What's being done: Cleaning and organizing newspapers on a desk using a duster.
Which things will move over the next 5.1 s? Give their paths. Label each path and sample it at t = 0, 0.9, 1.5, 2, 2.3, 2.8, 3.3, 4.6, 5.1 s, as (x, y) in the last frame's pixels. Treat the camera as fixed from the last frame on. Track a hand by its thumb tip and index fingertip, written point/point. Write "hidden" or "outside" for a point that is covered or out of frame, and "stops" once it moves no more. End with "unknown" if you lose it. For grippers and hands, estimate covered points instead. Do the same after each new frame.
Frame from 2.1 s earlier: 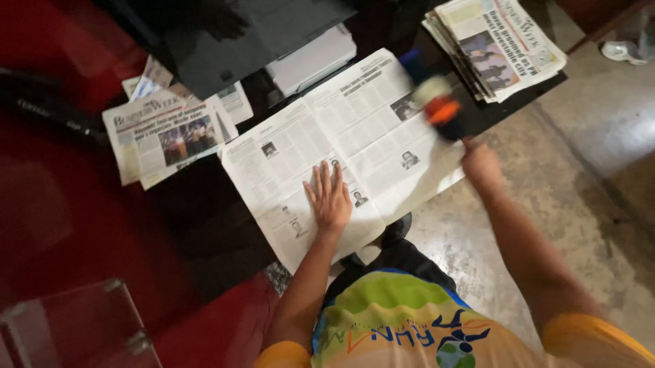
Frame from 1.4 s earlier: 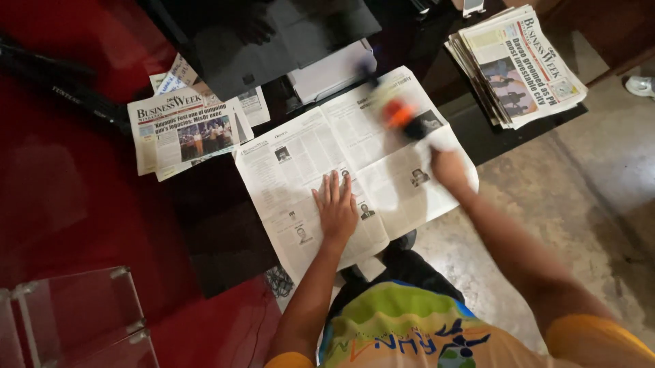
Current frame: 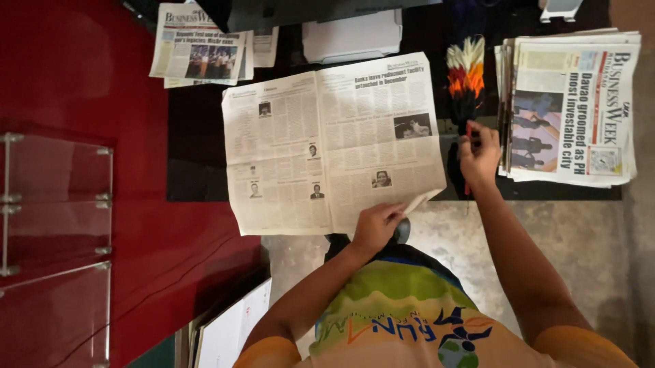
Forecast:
open newspaper: (330, 149) (326, 145) (332, 142) (333, 151) (333, 154) (320, 157) (338, 161) (347, 160) (344, 161)
left hand: (402, 216)/(404, 204) (389, 185)/(386, 183) (259, 191)/(261, 187) (239, 233)/(234, 229) (248, 237)/(243, 233) (232, 178)/(221, 169) (247, 115)/(234, 109) (249, 110)/(249, 108) (248, 112)/(245, 111)
right hand: (466, 137)/(470, 124) (437, 151)/(444, 142) (442, 169)/(452, 153) (460, 163)/(469, 137) (458, 160)/(472, 133) (341, 154)/(346, 128) (335, 159)/(341, 135) stops

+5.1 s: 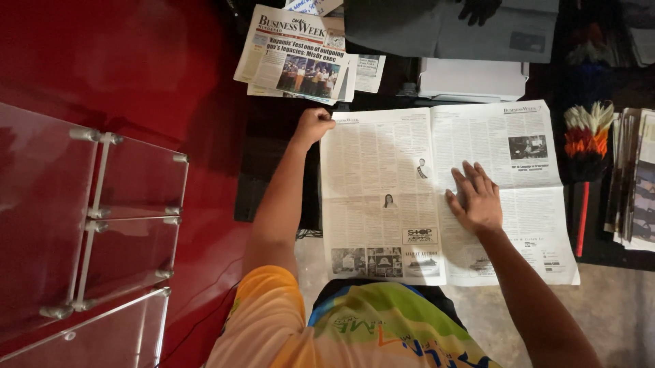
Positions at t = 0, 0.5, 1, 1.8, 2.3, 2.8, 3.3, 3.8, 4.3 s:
open newspaper: (438, 192) (439, 191) (439, 191) (439, 190) (439, 190) (438, 190) (436, 190) (433, 188) (429, 183)
left hand: (334, 124)/(329, 123) (334, 126)/(332, 116) (335, 122)/(334, 114) (335, 122)/(330, 116) (329, 122)/(322, 117) (324, 114)/(320, 114) (325, 112)/(322, 112) (323, 112)/(319, 97) (466, 231)/(474, 208)
right hand: (447, 194)/(456, 169) (449, 194)/(456, 169) (449, 192)/(456, 168) (449, 192)/(457, 168) (449, 192)/(457, 167) (449, 192)/(457, 168) (448, 191)/(455, 168) (448, 192)/(455, 168) (510, 204)/(522, 185)

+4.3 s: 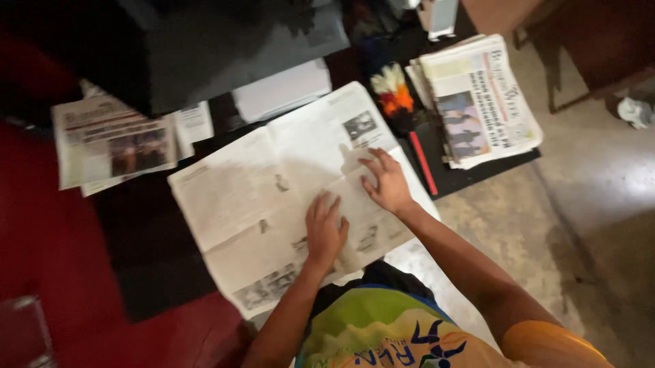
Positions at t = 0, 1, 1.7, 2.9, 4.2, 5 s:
multicolored duster with red handle: (397, 103) (310, 170) (250, 197) (268, 273) (233, 308) (284, 251)
left hand: (343, 220)/(337, 199) (328, 221)/(319, 206) (254, 244)/(253, 240) (282, 308)/(284, 308) (270, 339)/(264, 329) (289, 298)/(289, 287)
right hand: (364, 179)/(361, 160) (363, 171)/(353, 157) (342, 178)/(331, 155) (306, 205)/(293, 185) (302, 233)/(286, 206) (313, 235)/(296, 208)

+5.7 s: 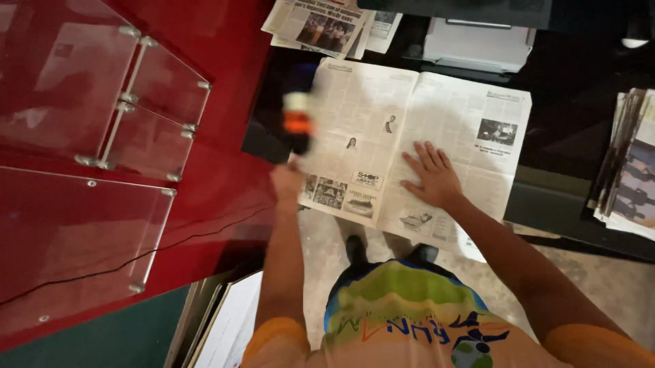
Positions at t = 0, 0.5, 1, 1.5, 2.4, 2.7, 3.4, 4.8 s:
multicolored duster with red handle: (298, 123) (339, 120) (360, 130) (351, 112) (268, 117) (352, 172) (342, 202) (294, 148)
left hand: (298, 166)/(295, 168) (314, 159)/(318, 150) (333, 164)/(332, 164) (331, 153)/(332, 152) (273, 153)/(274, 160) (326, 207)/(327, 205) (314, 239)/(318, 230) (301, 189)/(305, 191)

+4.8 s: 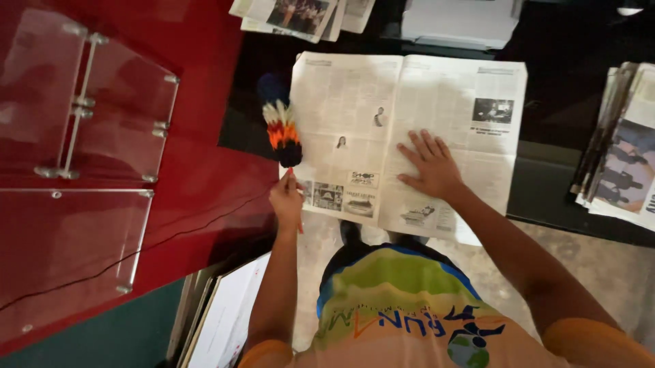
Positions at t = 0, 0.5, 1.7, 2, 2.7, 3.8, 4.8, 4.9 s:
multicolored duster with red handle: (283, 135) (393, 121) (508, 137) (532, 130) (496, 123) (404, 186) (400, 228) (397, 226)
left hand: (294, 177)/(299, 179) (376, 175)/(385, 161) (380, 117)/(385, 94) (379, 116)/(384, 94) (379, 115)/(386, 94) (381, 114)/(389, 93) (389, 117)/(397, 97) (389, 115)/(397, 95)
right hand: (400, 177)/(400, 145) (402, 164)/(398, 150) (498, 178)/(510, 162) (525, 158)/(519, 174) (473, 183)/(478, 183) (401, 240)/(401, 235) (407, 266)/(414, 259) (400, 259)/(407, 252)

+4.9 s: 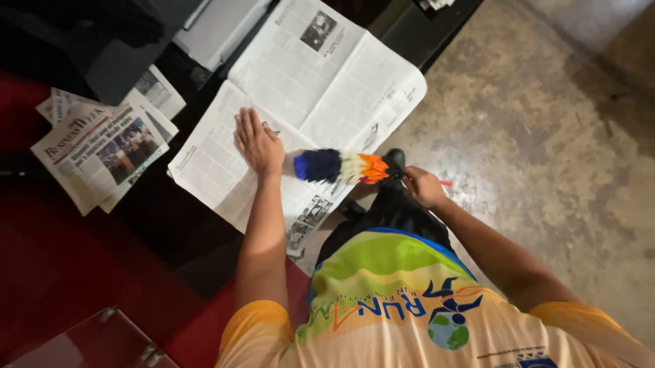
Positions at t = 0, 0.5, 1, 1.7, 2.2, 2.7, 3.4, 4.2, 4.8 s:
multicolored duster with red handle: (372, 169) (388, 174) (430, 118) (419, 130) (406, 75) (397, 33) (309, 97) outside outside
left hand: (265, 125)/(250, 108) (268, 124)/(252, 112) (280, 124)/(245, 105) (278, 123)/(244, 106) (279, 123)/(246, 104) (278, 125)/(240, 107) (271, 125)/(241, 107) (266, 125)/(239, 106) (402, 100)/(411, 73)
right hand: (404, 181)/(401, 171) (416, 191)/(418, 190) (445, 159)/(445, 161) (444, 164)/(442, 161) (436, 107)/(441, 111) (419, 74)/(422, 79) (383, 53)/(392, 62) (400, 10)/(406, 14) (376, 10)/outside

